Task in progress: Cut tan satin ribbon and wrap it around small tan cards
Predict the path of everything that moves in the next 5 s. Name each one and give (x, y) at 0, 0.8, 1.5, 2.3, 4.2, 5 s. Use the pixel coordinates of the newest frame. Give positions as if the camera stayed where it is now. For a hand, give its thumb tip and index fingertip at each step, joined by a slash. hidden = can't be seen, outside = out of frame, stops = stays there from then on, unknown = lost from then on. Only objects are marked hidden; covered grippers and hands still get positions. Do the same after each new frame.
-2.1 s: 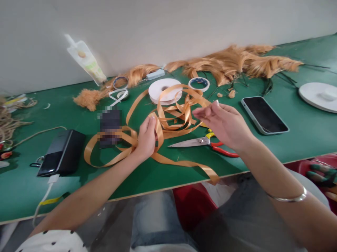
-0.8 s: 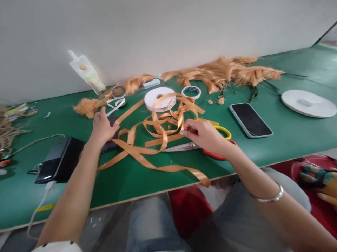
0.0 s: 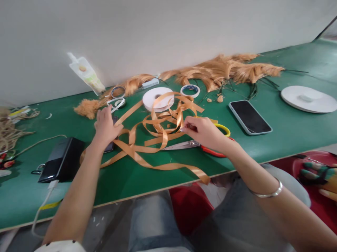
long tan satin ribbon: (156, 132) (156, 124) (152, 126) (148, 122) hidden (137, 128)
left hand: (122, 122)/(113, 104) (157, 127)/(150, 139) (164, 136)/(157, 134) (148, 123)/(145, 136) unknown
right hand: (183, 129)/(187, 132) (189, 127)/(190, 128) (184, 121)/(198, 129) (197, 101)/(201, 118) (173, 147)/(178, 155) (183, 129)/(184, 127)

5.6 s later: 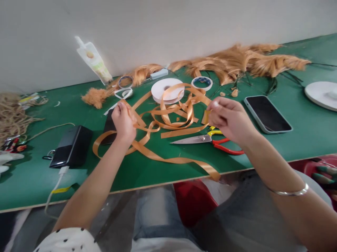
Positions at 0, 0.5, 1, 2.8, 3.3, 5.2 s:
long tan satin ribbon: (150, 125) (150, 123) (151, 124) (157, 129) (167, 125) (169, 127)
left hand: (121, 97)/(127, 110) (110, 99)/(120, 108) (105, 97)/(114, 109) (114, 94)/(124, 106) (178, 131)/(174, 123) (170, 127)/(163, 135)
right hand: (208, 103)/(210, 112) (232, 91)/(217, 96) (211, 113)/(208, 115) (215, 98)/(210, 111) (219, 93)/(214, 112) (208, 112)/(212, 114)

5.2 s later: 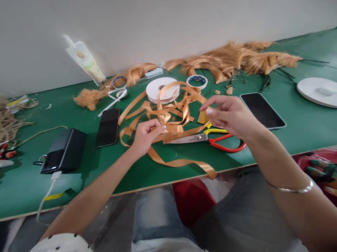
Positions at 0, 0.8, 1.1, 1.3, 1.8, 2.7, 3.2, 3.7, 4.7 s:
long tan satin ribbon: (164, 127) (154, 119) (154, 113) (154, 116) (155, 117) (165, 116) (160, 113) (156, 112) (155, 113)
left hand: (165, 126)/(158, 135) (143, 116)/(131, 123) (132, 114)/(122, 120) (130, 113)/(120, 119) (126, 116)/(122, 114) (182, 136)/(179, 119) (166, 122)/(161, 111) (155, 116)/(149, 101) (146, 108)/(139, 98)
right hand: (203, 111)/(207, 113) (205, 118)/(202, 114) (236, 83)/(226, 83) (225, 88)/(220, 94) (222, 90)/(218, 91) (209, 97)/(201, 107) (193, 124)/(190, 121) (219, 90)/(205, 94) (207, 105)/(206, 111)

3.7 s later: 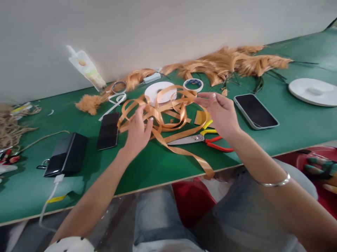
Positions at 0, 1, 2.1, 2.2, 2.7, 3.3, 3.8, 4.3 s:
left hand: (153, 118)/(147, 105) (144, 111)/(137, 102) (153, 118)/(151, 115) (156, 120)/(154, 116) (157, 123)/(155, 119) (148, 117)/(146, 114) (148, 117)/(147, 115) (135, 112)/(134, 109)
right hand: (212, 93)/(199, 97) (202, 107)/(202, 113) (202, 103)/(203, 115) (206, 100)/(207, 112) (197, 108)/(207, 119) (189, 126)/(190, 128) stops

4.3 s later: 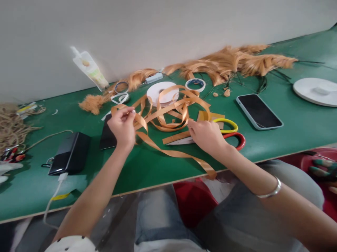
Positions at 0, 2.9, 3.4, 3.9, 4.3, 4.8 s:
long tan satin ribbon: (152, 117) (154, 117) (154, 117) (154, 117) (165, 120) (167, 126)
left hand: (137, 112)/(136, 109) (106, 107)/(107, 104) unknown
right hand: (192, 127)/(190, 130) (206, 102)/(216, 108) (223, 84)/(224, 100) (211, 99)/(218, 105) (201, 101)/(206, 111) (198, 114)/(203, 123)

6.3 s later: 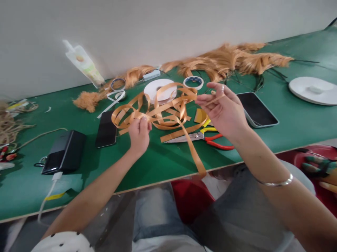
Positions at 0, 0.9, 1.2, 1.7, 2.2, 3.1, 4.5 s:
long tan satin ribbon: (153, 118) (152, 113) (155, 111) (154, 113) (166, 114) (163, 109) (154, 112)
left hand: (144, 117)/(145, 129) (116, 104)/(119, 116) (113, 103)/(116, 114) (108, 102)/(112, 111) (190, 125)/(182, 135) (170, 105)/(167, 118) (102, 102)/(107, 106)
right hand: (217, 82)/(211, 89) (196, 124)/(196, 114) (231, 77)/(218, 80) (207, 120)/(209, 114) (222, 90)/(204, 104) (202, 107)/(214, 103) (226, 112)/(222, 107)

